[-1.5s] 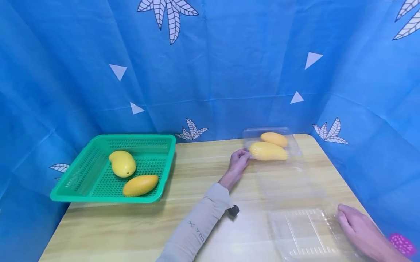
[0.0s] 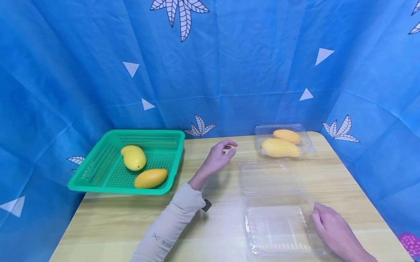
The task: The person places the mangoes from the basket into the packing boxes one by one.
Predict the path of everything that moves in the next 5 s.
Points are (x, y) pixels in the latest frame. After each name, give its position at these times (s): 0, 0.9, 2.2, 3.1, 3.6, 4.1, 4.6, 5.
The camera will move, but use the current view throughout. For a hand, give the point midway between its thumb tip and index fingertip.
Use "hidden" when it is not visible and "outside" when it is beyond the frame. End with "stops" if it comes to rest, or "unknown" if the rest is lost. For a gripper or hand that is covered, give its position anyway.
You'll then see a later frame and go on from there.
clear plastic clamshell box: (274, 207) (250, 205) (234, 183) (231, 172) (230, 170) stops
left hand: (234, 148) (207, 144) (157, 128) (140, 129) (136, 136) (138, 145) (137, 145) (136, 149)
right hand: (316, 217) (288, 214) (265, 188) (259, 176) (258, 174) (256, 171) stops

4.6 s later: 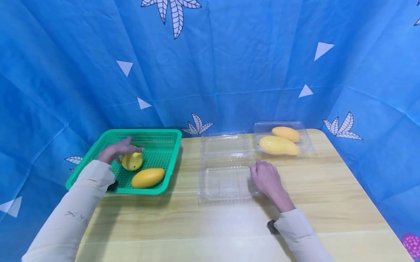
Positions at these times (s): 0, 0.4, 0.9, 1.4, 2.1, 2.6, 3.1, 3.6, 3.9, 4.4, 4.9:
large yellow mango: (132, 159) (133, 158) (133, 158) (127, 160) (127, 149) (138, 143) (146, 141) (157, 140) (161, 139) (167, 138) (171, 138)
left hand: (133, 144) (133, 149) (136, 150) (132, 152) (133, 143) (143, 138) (152, 139) (162, 136) (162, 135) (162, 135) (168, 133)

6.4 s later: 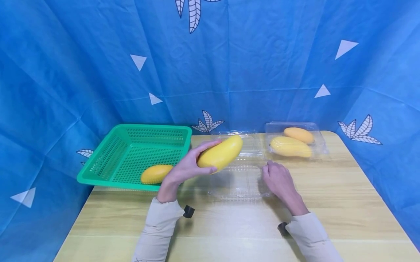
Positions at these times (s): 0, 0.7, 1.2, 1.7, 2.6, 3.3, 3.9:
large yellow mango: (220, 154) (232, 167) (236, 176) (239, 182) (239, 187) stops
left hand: (216, 155) (228, 169) (232, 177) (235, 183) stops

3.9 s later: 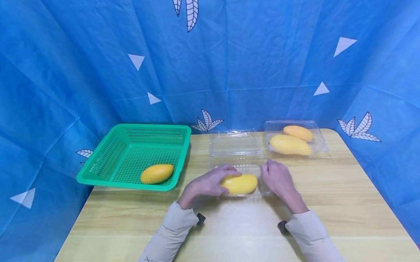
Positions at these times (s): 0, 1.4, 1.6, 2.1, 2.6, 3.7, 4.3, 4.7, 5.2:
left hand: (232, 185) (220, 162) (212, 158) (193, 151) (176, 147) (169, 161) (165, 173) stops

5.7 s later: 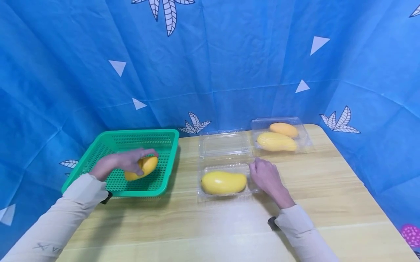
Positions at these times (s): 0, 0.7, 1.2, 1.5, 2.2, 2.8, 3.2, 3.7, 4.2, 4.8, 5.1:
small orange mango: (142, 168) (147, 159) (154, 155) (165, 155) (180, 147) (187, 144) (195, 143) (209, 146) (219, 152) (227, 157) (231, 159)
left hand: (147, 168) (152, 159) (158, 157) (168, 156) (184, 149) (191, 144) (197, 142) (209, 146) (220, 152) (228, 154) (230, 157)

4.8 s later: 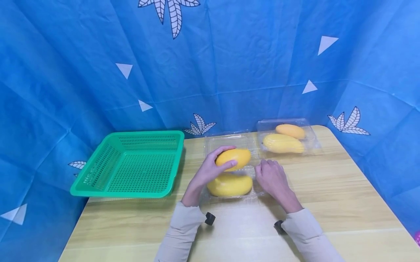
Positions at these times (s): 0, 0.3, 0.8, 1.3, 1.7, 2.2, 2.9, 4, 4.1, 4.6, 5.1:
small orange mango: (233, 159) (236, 161) (239, 167) (239, 168) stops
left hand: (233, 156) (236, 159) (237, 163) (237, 164) (235, 164) (232, 165) (224, 158) (198, 151) (199, 150) (202, 149) (201, 144)

